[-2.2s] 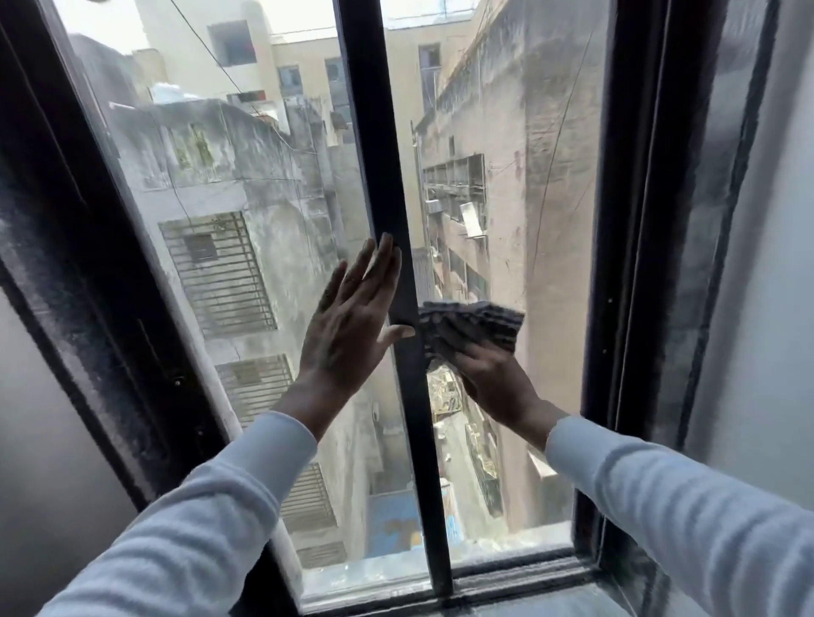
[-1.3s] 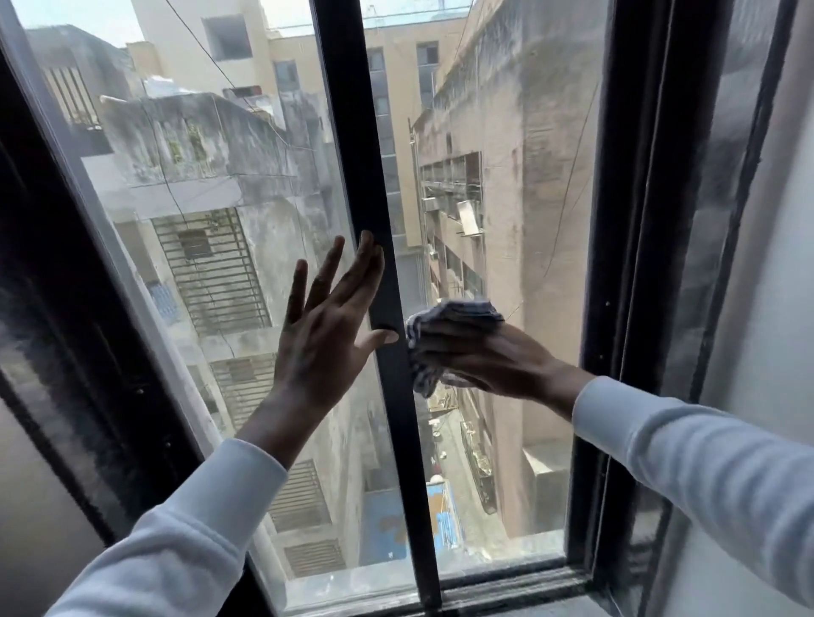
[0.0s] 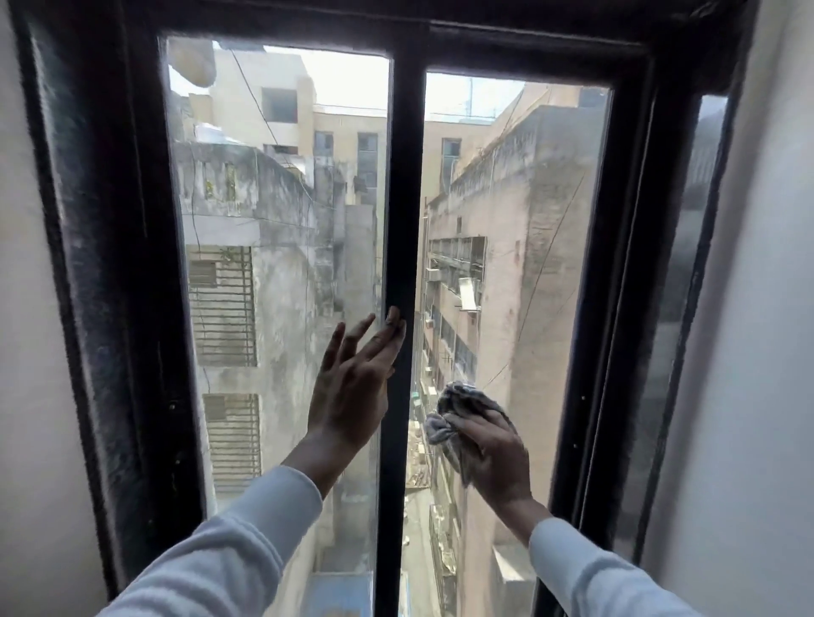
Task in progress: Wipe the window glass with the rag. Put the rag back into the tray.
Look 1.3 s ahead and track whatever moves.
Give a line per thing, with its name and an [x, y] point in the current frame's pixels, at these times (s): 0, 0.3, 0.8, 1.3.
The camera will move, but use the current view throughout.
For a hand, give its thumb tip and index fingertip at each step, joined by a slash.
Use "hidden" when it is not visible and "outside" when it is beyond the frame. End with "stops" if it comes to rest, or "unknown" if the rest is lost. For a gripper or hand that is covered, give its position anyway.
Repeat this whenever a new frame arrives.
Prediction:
blue and white checkered rag: [466, 415] [485, 381] [528, 467] outside
left hand: [373, 373]/[396, 318] [412, 365]/[412, 318] [465, 381]/[469, 411] outside
right hand: [452, 433]/[441, 419] [503, 356]/[471, 357] [552, 435]/[518, 438] outside

